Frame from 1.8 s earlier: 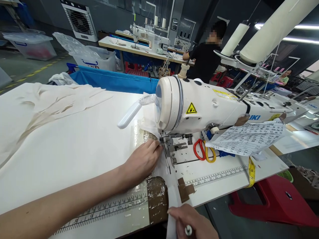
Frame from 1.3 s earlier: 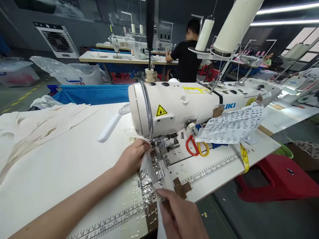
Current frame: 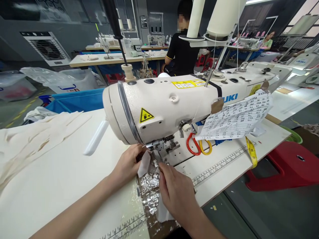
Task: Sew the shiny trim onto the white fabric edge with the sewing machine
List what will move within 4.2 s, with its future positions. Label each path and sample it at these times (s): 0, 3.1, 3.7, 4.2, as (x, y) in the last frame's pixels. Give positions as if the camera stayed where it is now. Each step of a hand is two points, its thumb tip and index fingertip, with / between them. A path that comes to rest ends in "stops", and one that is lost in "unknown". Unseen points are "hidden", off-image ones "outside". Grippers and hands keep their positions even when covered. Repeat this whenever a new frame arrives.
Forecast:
sheer white fabric piece: (156, 178) (165, 206) (157, 199) (153, 198)
wooden-handled awl: (159, 166) (184, 199) (171, 185) (165, 181)
left hand: (148, 152)/(148, 154) (143, 163)/(153, 155) stops
right hand: (163, 173)/(158, 164) (175, 204)/(174, 198) (167, 189)/(162, 185) (165, 185)/(158, 183)

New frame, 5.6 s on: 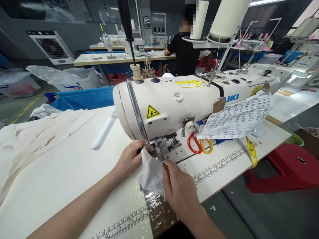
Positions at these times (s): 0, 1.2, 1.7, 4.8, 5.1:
sheer white fabric piece: (151, 173) (151, 171) (149, 170) (159, 185) (161, 187)
wooden-handled awl: (162, 164) (161, 162) (160, 160) (169, 190) (169, 188)
left hand: (148, 148)/(150, 151) (144, 151)/(149, 150) (146, 148)/(145, 153) (151, 169)/(157, 155) (152, 170)/(158, 155)
right hand: (167, 169)/(162, 163) (164, 169)/(161, 161) (165, 169)/(161, 161) (182, 204)/(167, 185) (178, 199)/(166, 183)

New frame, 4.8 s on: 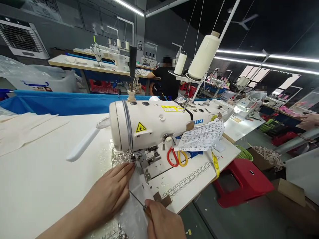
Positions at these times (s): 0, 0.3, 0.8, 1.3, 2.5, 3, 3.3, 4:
sheer white fabric piece: (135, 202) (136, 205) (136, 202) (134, 190) (128, 173) (119, 161) (119, 159) (118, 154)
wooden-handled awl: (145, 208) (145, 205) (140, 201) (137, 189) (163, 196) (165, 196) (165, 196) (135, 192)
left hand: (127, 185)/(136, 169) (129, 185)/(137, 169) (131, 192)/(139, 172) (128, 183)/(136, 169) (133, 190)/(138, 172) (135, 194)/(138, 174) (136, 193)/(139, 174) (129, 183)/(134, 170)
right hand: (157, 223)/(143, 203) (153, 217)/(142, 200) (150, 209)/(139, 198) (146, 198)/(137, 190) (160, 201)/(156, 198) (159, 200)/(158, 193) (162, 199)/(162, 185) (134, 194)/(129, 186)

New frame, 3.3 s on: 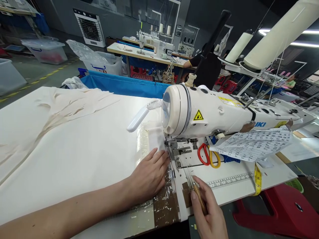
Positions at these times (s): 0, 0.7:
wooden-handled awl: (196, 189) (170, 173)
left hand: (167, 175)/(171, 158) (163, 163)/(167, 154)
right hand: (193, 190)/(192, 177) (170, 175)/(165, 166)

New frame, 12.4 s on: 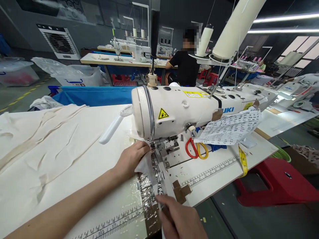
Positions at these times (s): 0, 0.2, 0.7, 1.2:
wooden-handled awl: hidden (169, 178) (161, 165) (160, 164)
sheer white fabric piece: (150, 173) (161, 181) (156, 179) (156, 178)

